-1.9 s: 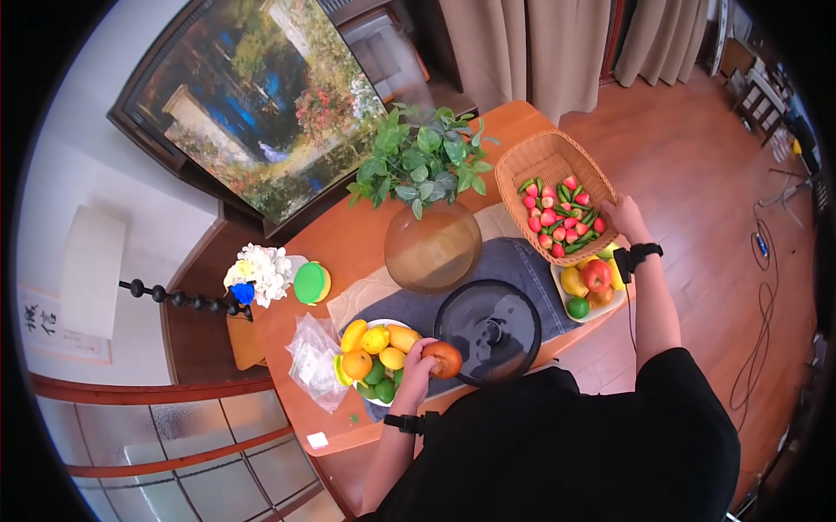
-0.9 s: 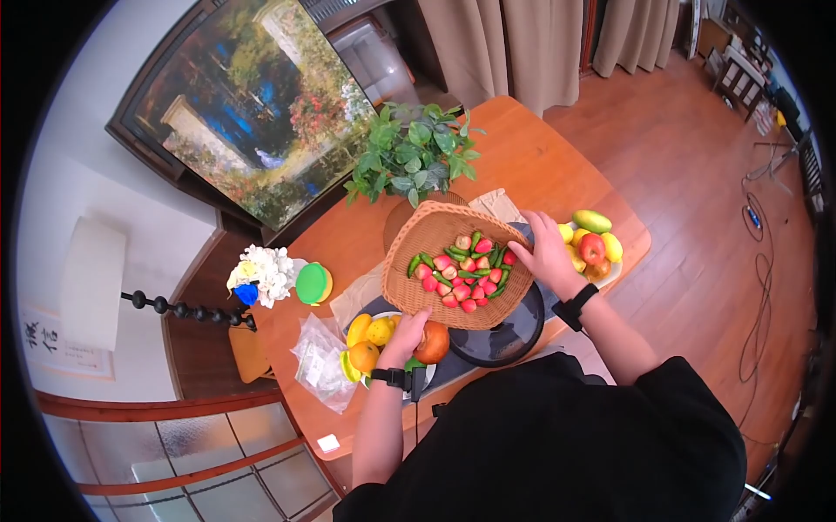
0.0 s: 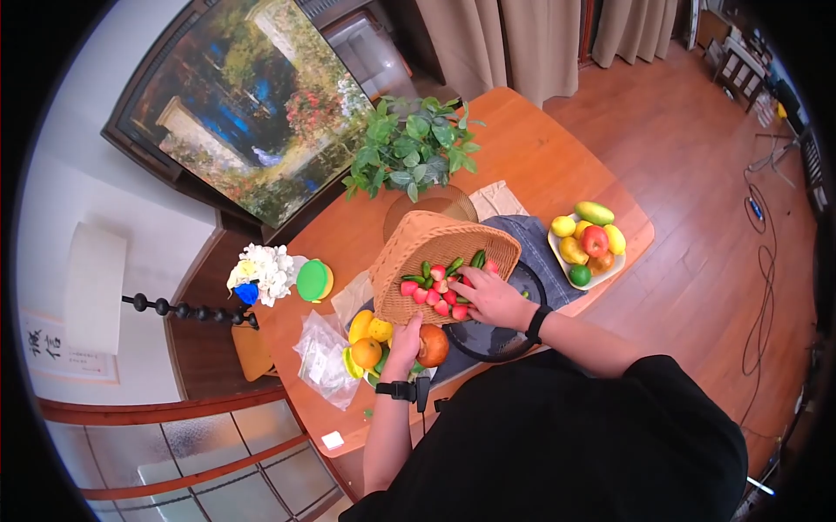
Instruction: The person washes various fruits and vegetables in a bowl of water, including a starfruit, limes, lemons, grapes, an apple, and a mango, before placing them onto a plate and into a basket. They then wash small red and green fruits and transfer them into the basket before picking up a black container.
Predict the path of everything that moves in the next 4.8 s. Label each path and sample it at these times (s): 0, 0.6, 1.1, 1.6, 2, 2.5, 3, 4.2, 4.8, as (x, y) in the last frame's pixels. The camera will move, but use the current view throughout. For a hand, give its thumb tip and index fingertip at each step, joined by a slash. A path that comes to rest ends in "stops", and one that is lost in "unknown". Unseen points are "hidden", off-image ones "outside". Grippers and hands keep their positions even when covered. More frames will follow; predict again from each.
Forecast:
wicker basket: (441, 265) (438, 265) (435, 265) (439, 267) (441, 269) (428, 258) (441, 245) (522, 166) (508, 182)
pomegranate: (430, 345) (431, 342) (433, 343) (442, 345) (446, 345) (469, 333) (542, 277) (539, 187) (507, 189)
small red fruits and green peppers: (444, 287) (459, 291) (485, 315) (505, 326) (542, 318) stops
left hand: (417, 313)/(420, 307) (417, 311)/(419, 307) (417, 312)/(419, 309) (417, 313)/(421, 311) (419, 314)/(421, 310) (424, 305)/(424, 299) (427, 295)/(441, 298) (433, 333)/(426, 316) (466, 317)/(461, 295)
right hand: (470, 309)/(454, 285) (473, 299)/(462, 267) (469, 301)/(458, 272) (465, 303)/(459, 279) (467, 301)/(461, 285) (456, 346)/(447, 308) (493, 276)/(488, 246) (565, 192)/(561, 202) (529, 222)/(529, 239)

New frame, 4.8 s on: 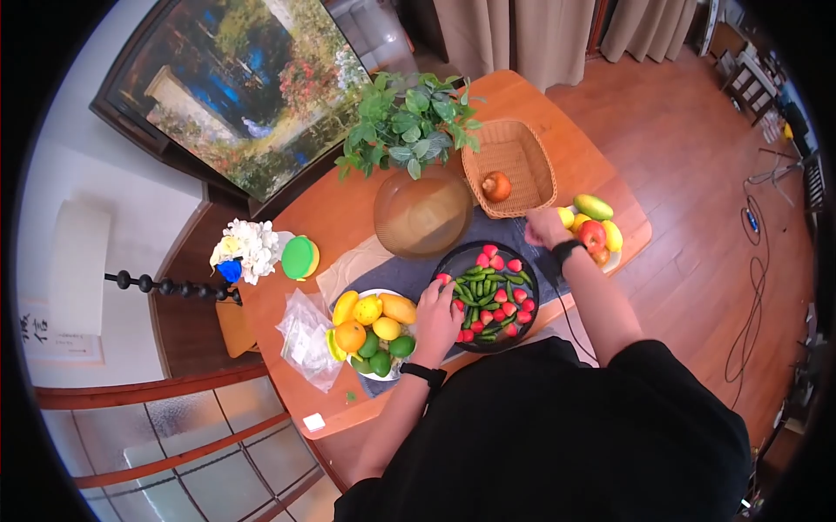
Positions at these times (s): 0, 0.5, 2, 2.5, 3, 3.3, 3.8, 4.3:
small red fruits and green peppers: (490, 298) (489, 312) (490, 313) (486, 309) (484, 308) (488, 316) (486, 310) (481, 306)
left hand: (455, 306)/(451, 283) (474, 306)/(465, 276) (461, 289)/(462, 273) (469, 313)/(460, 290) (463, 289)/(455, 265) (473, 301)/(461, 273) (472, 294)/(462, 281) (459, 266)/(458, 264)
right hand: (527, 211)/(525, 228) (487, 283)/(476, 271) (486, 284)/(472, 265) (499, 304)/(495, 277) (484, 278)/(483, 258) (484, 290)/(479, 272) (486, 297)/(491, 273) (469, 271)/(465, 267)

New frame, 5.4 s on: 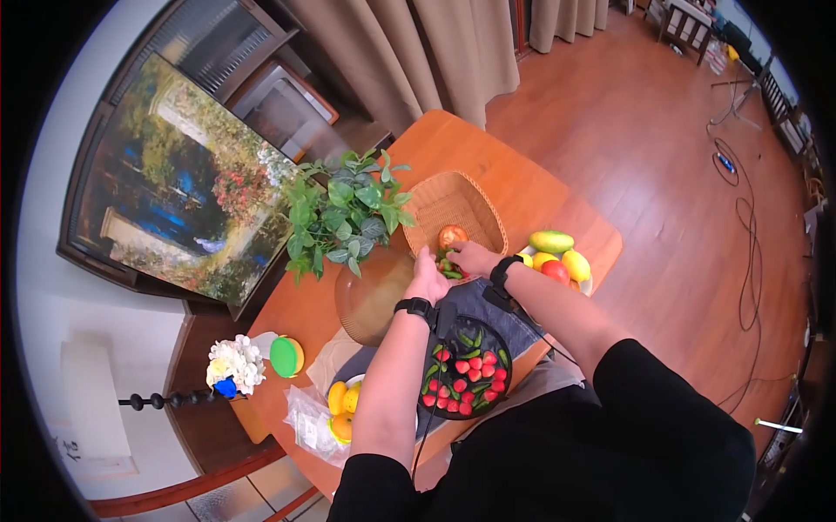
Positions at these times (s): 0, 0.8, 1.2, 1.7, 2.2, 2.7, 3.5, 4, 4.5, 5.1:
small red fruits and green peppers: (465, 373) (462, 385) (462, 389) (461, 386) (461, 385) (465, 389) stops
left hand: (425, 245)/(443, 252) (437, 358)/(436, 337) (446, 376)/(443, 357) (441, 364)/(437, 345) (441, 359)/(435, 345) (434, 325)/(435, 314) (422, 245)/(435, 241) (439, 378)/(437, 359) (439, 386)/(431, 368) (449, 383)/(438, 368)
right hand: (446, 257)/(448, 253) (470, 363)/(459, 338) (466, 374)/(467, 359) (454, 353)/(446, 338) (451, 359)/(452, 344) (436, 334)/(433, 333) (466, 237)/(462, 237) (474, 374)/(469, 353) (457, 378)/(457, 360) (458, 381)/(472, 365)

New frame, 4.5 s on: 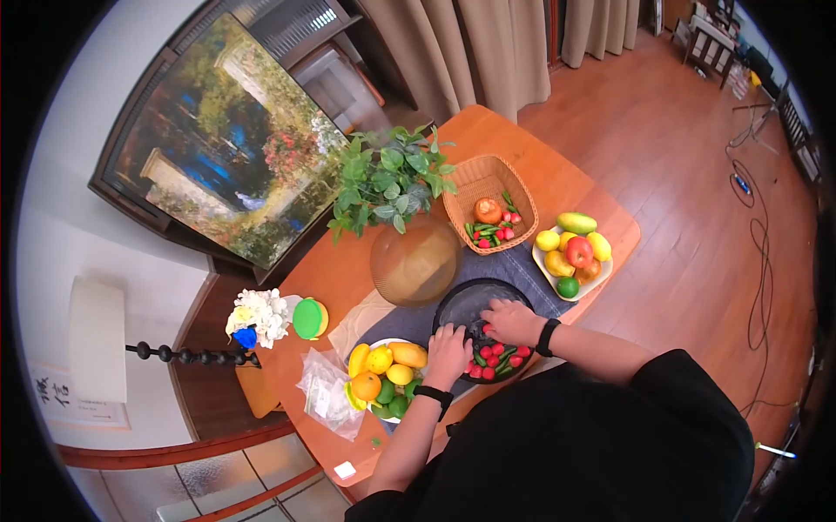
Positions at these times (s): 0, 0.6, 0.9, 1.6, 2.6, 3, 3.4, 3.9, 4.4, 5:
small red fruits and green peppers: (495, 358) (492, 356) (485, 356) (483, 257) (494, 228) stops
left hand: (469, 342)/(463, 325) (478, 342)/(467, 330) (466, 327)/(473, 330) (469, 232)/(480, 241) (469, 326)/(468, 311) (476, 348)/(469, 333) (459, 337)/(467, 337) (450, 316)/(462, 318) (439, 322)/(453, 319) (425, 358)/(436, 352)
right hand: (488, 333)/(489, 317) (487, 342)/(499, 329) (474, 330)/(473, 328) (478, 230)/(473, 235) (506, 329)/(501, 313) (482, 352)/(484, 342) (465, 348)/(462, 340) (461, 347)/(459, 335) (481, 263)/(479, 253) (503, 216)/(505, 200)

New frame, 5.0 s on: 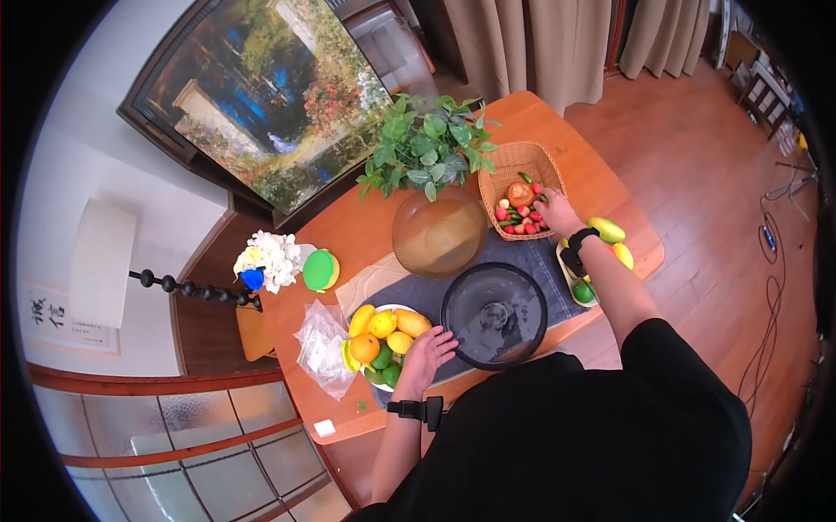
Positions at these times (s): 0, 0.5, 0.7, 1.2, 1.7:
left hand: (431, 331)/(443, 327) (414, 332)/(415, 324) (415, 335)/(418, 327) (411, 368)/(414, 363) (400, 394)/(397, 393)
right hand: (536, 205)/(541, 190) (544, 238)/(544, 228) (538, 262)/(537, 252) (538, 308)/(533, 280) (533, 321)/(534, 309)

